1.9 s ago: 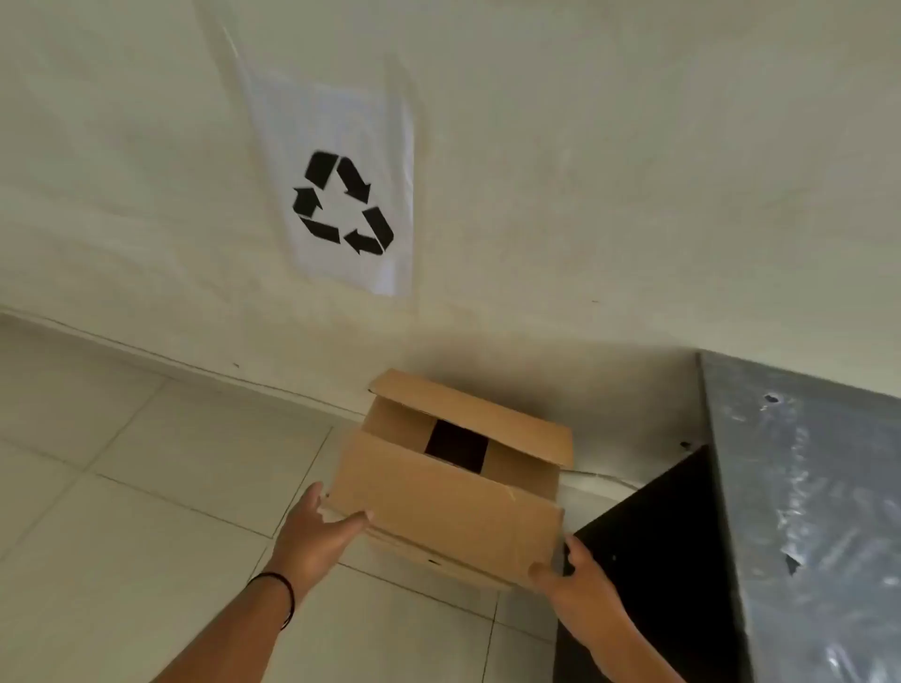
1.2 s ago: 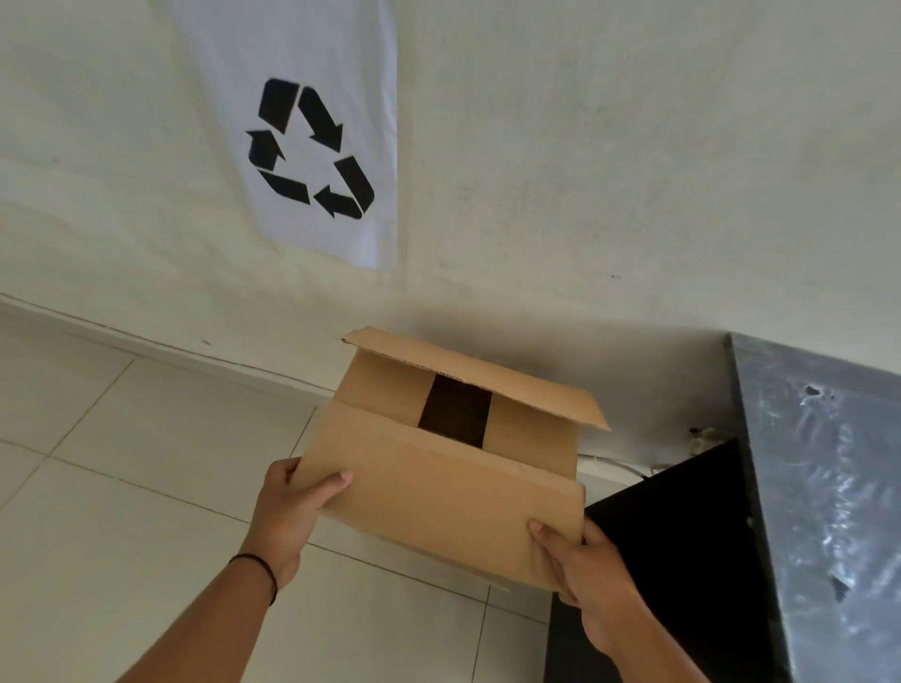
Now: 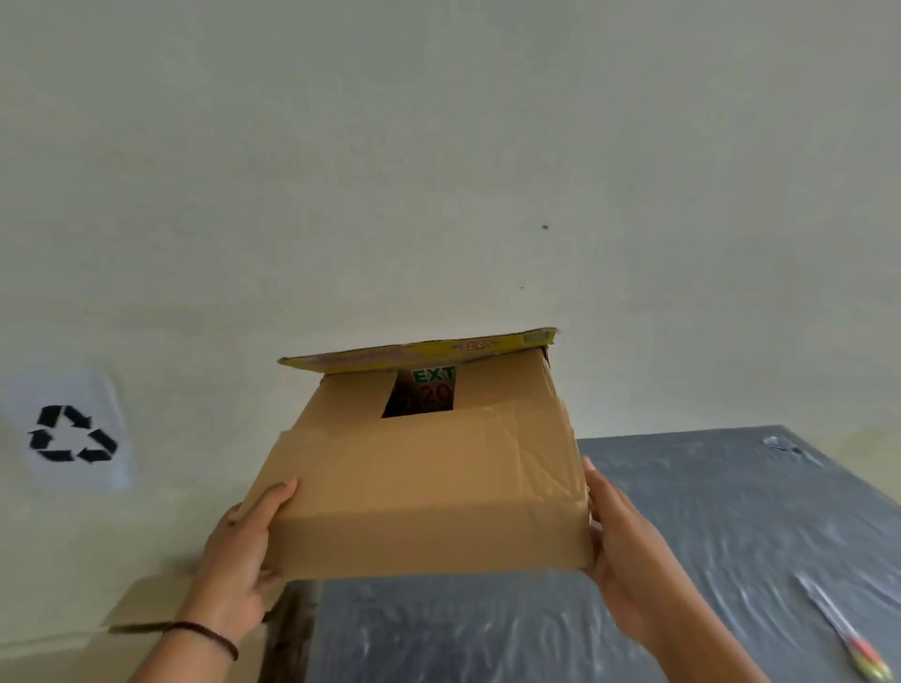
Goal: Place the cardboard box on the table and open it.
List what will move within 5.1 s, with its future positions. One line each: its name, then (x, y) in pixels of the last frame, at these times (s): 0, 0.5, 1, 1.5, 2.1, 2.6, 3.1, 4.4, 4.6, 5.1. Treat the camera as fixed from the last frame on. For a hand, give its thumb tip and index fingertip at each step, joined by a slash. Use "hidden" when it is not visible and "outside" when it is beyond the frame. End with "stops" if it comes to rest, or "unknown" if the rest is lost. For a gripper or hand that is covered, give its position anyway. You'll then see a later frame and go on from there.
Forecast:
brown cardboard box with yellow printed interior: (422, 462) (582, 430) (620, 438) (712, 427) (711, 484) (719, 473) (718, 477) (699, 483) (716, 480) (673, 487)
clear utility knife with yellow end: (845, 629) (845, 629) (845, 629) (845, 629) (845, 629) (845, 629) (839, 627) (818, 401) (762, 401) (708, 419)
left hand: (291, 476)/(282, 483) (465, 446)/(441, 456) (524, 467)/(478, 488) (766, 436)/(672, 416) (691, 445)/(637, 429) (652, 469)/(652, 423) (687, 475)/(657, 448) (652, 465)/(629, 437) (635, 430)/(636, 420) (590, 427)/(568, 410)
right hand: (579, 461)/(552, 467) (722, 429)/(680, 448) (712, 414)/(693, 420) (710, 430)/(701, 421) (700, 401)/(680, 391) (747, 428)/(747, 433) (856, 615)/(848, 602) (855, 404)/(849, 438) (802, 403)/(814, 437) (741, 416)/(714, 413)

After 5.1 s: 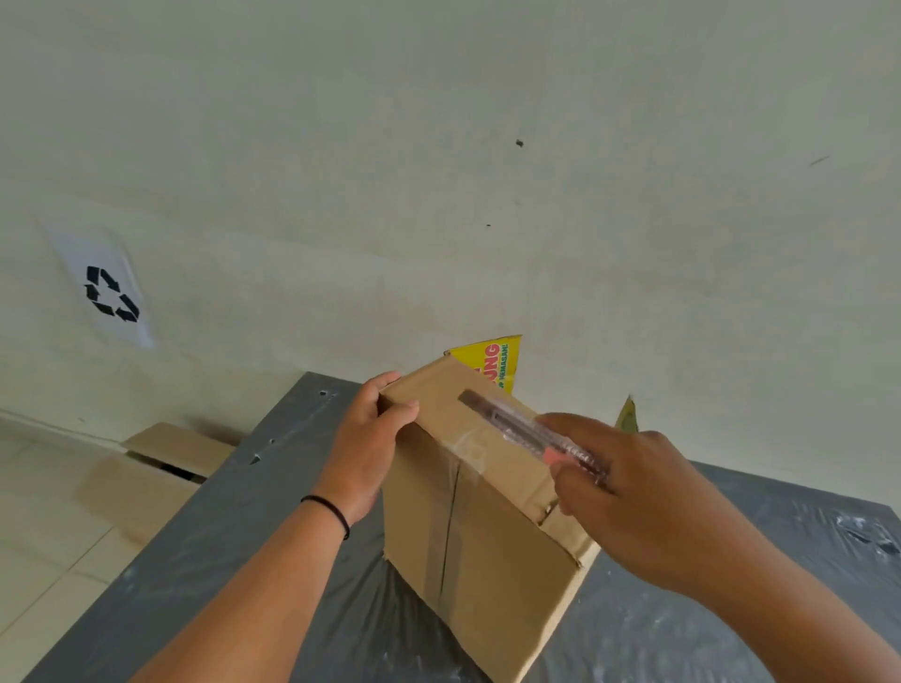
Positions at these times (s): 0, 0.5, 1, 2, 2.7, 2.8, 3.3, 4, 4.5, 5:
brown cardboard box with yellow printed interior: (481, 514) (484, 519) (492, 521) (497, 526) (544, 557) (538, 551) (509, 536) (456, 519) (417, 502) (411, 448)
clear utility knife with yellow end: (542, 441) (511, 454) (513, 452) (561, 507) (657, 535) (661, 524) (593, 518) (590, 598) (538, 577) (466, 461)
left hand: (417, 404)/(409, 376) (423, 403)/(420, 374) (419, 402)/(438, 384) (417, 400)/(438, 385) (500, 501)/(495, 474) (499, 495)/(494, 484) (481, 421)/(478, 436) (333, 454)/(326, 455) (513, 652)/(441, 533) (422, 480)/(401, 421)
right hand: (556, 449)/(518, 432) (511, 441)/(473, 414) (504, 428)/(466, 408) (553, 463)/(506, 441) (635, 547)/(630, 540) (633, 532)/(631, 536) (574, 511)/(567, 490) (594, 577)/(581, 575) (544, 551)/(530, 548) (485, 428)/(469, 424)

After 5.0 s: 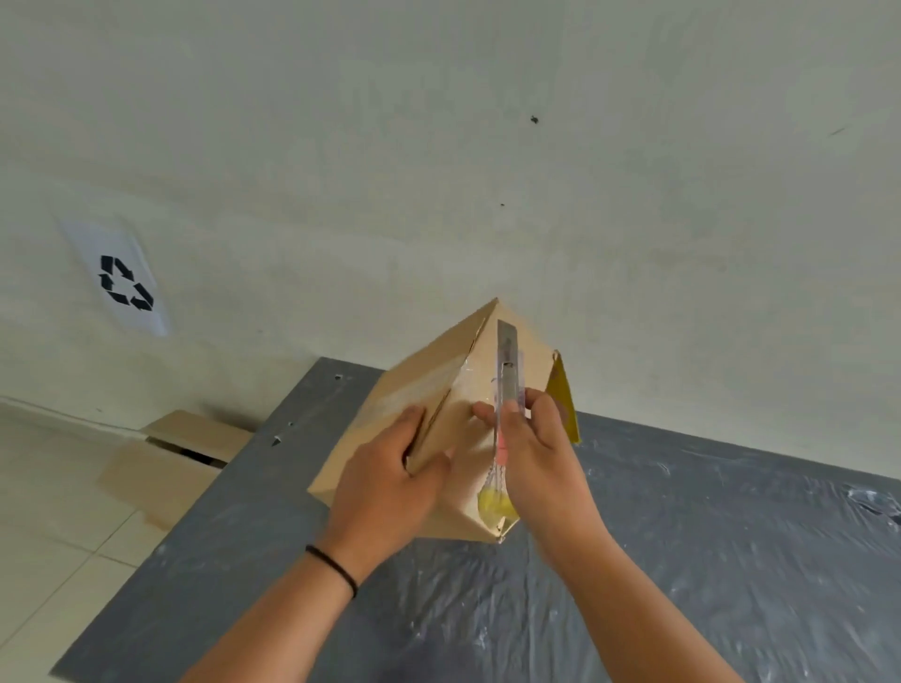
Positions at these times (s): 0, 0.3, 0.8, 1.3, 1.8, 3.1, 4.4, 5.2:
brown cardboard box with yellow printed interior: (439, 420) (437, 411) (409, 438) (436, 443) (436, 440) (453, 448) (452, 443) (402, 444)
clear utility knife with yellow end: (504, 423) (506, 396) (464, 338) (453, 312) (447, 311) (485, 300) (567, 261) (505, 412)
left hand: (450, 449)/(427, 395) (400, 398)/(405, 377) (370, 386)/(369, 376) (387, 369)/(384, 368) (391, 365)/(387, 356) (400, 372)/(398, 361) (386, 357)/(390, 365) (406, 487)/(417, 474)
right hand: (512, 397)/(496, 395) (511, 374)/(497, 381) (473, 337)/(458, 335) (425, 306)/(431, 312) (414, 311)/(423, 311) (517, 320)/(499, 324) (539, 259)/(540, 276) (510, 418)/(495, 402)

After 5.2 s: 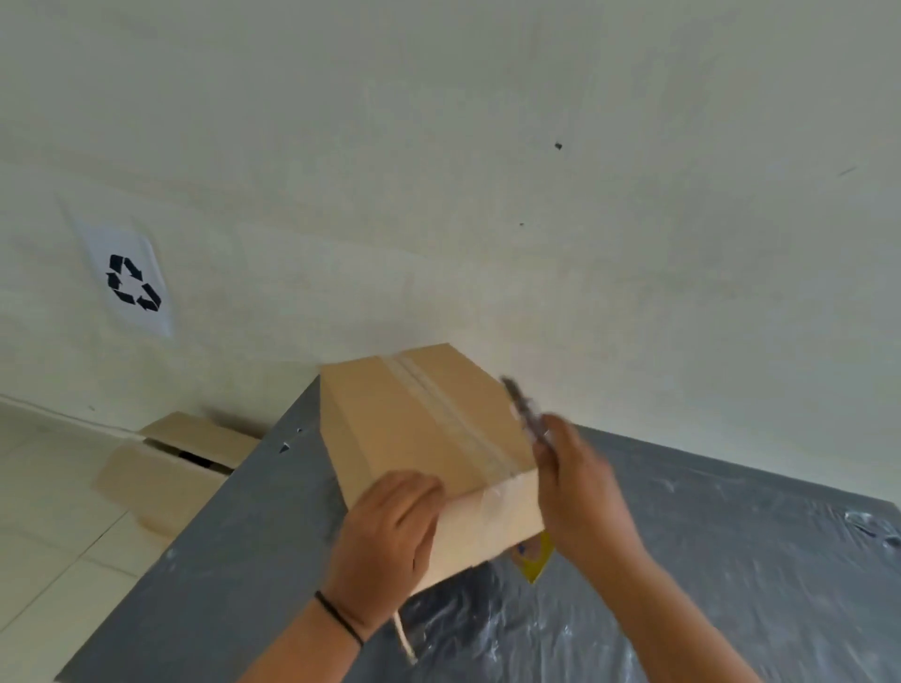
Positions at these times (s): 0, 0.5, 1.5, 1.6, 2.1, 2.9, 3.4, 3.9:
brown cardboard box with yellow printed interior: (434, 458) (453, 508) (444, 411) (441, 418) (443, 438) (445, 441) (438, 431) (445, 419)
clear utility knife with yellow end: (536, 430) (522, 506) (553, 423) (547, 438) (564, 469) (475, 411) (459, 442) (462, 498)
left hand: (437, 501)/(446, 488) (425, 503)/(428, 486) (403, 335)/(365, 287) (401, 355)/(363, 302) (423, 403)/(405, 362) (434, 376)/(422, 352) (426, 356)/(419, 327) (433, 337)/(428, 313)
right hand: (542, 436)/(526, 419) (528, 514)/(518, 502) (552, 428)/(548, 421) (542, 440)/(540, 435) (552, 481)/(555, 458) (473, 426)/(478, 396) (466, 464)/(456, 441) (472, 515)/(462, 485)

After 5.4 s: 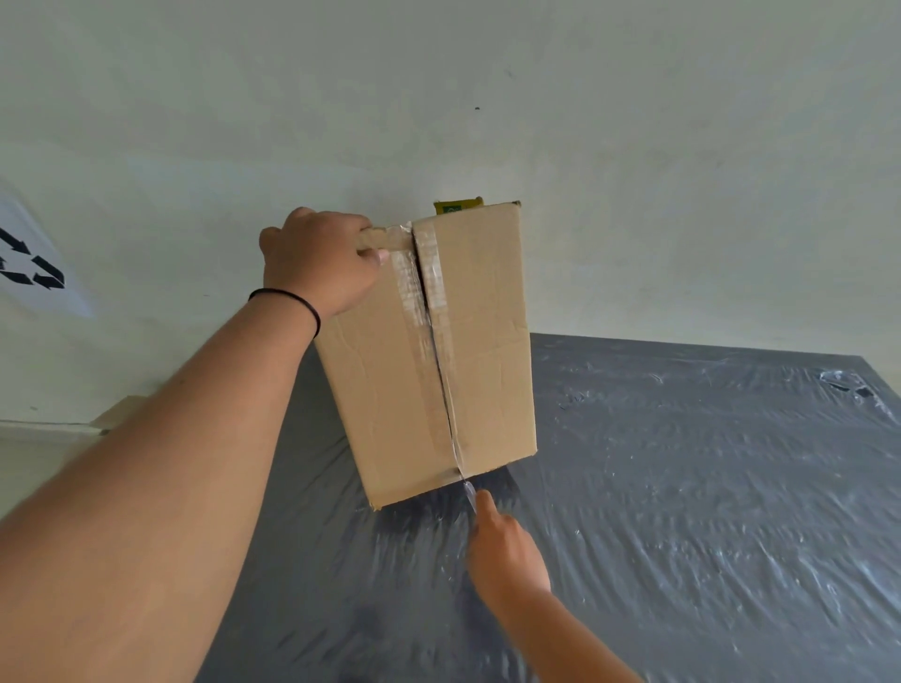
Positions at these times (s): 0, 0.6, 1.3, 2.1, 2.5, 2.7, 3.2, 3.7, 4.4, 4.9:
brown cardboard box with yellow printed interior: (429, 352) (404, 341) (474, 367) (511, 405) (504, 405) (516, 408) (511, 415) (486, 388) (437, 475) (415, 439)
clear utility knife with yellow end: (474, 504) (521, 553) (643, 546) hidden hidden hidden hidden (742, 625) stops
left hand: (379, 240)/(368, 223) (337, 242)/(334, 249) (418, 305)/(402, 277) (456, 380)/(475, 353) (476, 374)/(467, 386) (499, 395)/(480, 389) (436, 408)/(413, 310) (340, 407)/(324, 340) (422, 429)/(298, 333) (297, 384)/(274, 325)
right hand: (494, 532)/(481, 494) (516, 570)/(512, 531) (650, 579)/(651, 523) (517, 392)/(611, 301) (534, 370)/(572, 312) (520, 374)/(586, 318) (535, 393)/(628, 307) (656, 312)/(629, 303) (455, 327)/(467, 264) (516, 266)/(488, 263)

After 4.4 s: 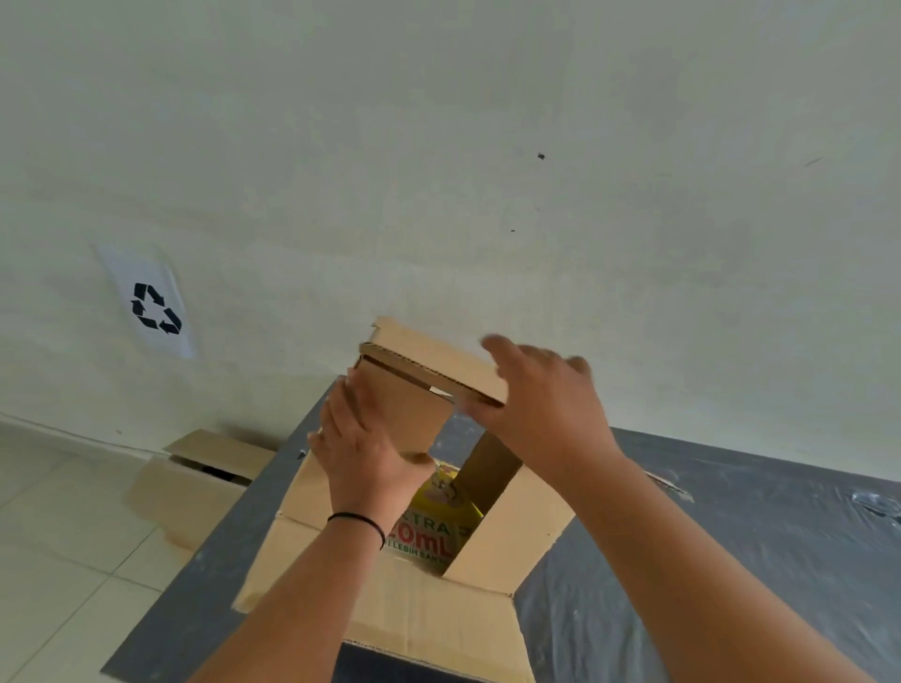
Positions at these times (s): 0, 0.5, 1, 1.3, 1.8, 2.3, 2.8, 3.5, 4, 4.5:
brown cardboard box with yellow printed interior: (439, 500) (427, 472) (425, 483) (442, 473) (441, 480) (445, 473) (435, 464) (414, 482) (418, 474) (424, 479)
left hand: (435, 469)/(354, 380) (348, 417)/(340, 372) (376, 359)/(373, 356) (378, 355)/(377, 362) (357, 373)/(361, 377) (417, 409)/(353, 393) (336, 413)/(328, 353) (407, 475)/(412, 476) (387, 543)/(380, 487) (381, 549)/(368, 489)
right hand: (462, 383)/(477, 342) (517, 348)/(499, 345) (495, 358)/(485, 355) (495, 459)/(552, 445) (578, 481)/(563, 457) (493, 560)/(529, 487) (546, 456)/(567, 457) (500, 464)/(480, 458) (377, 601)/(400, 624) (503, 478)/(502, 474)

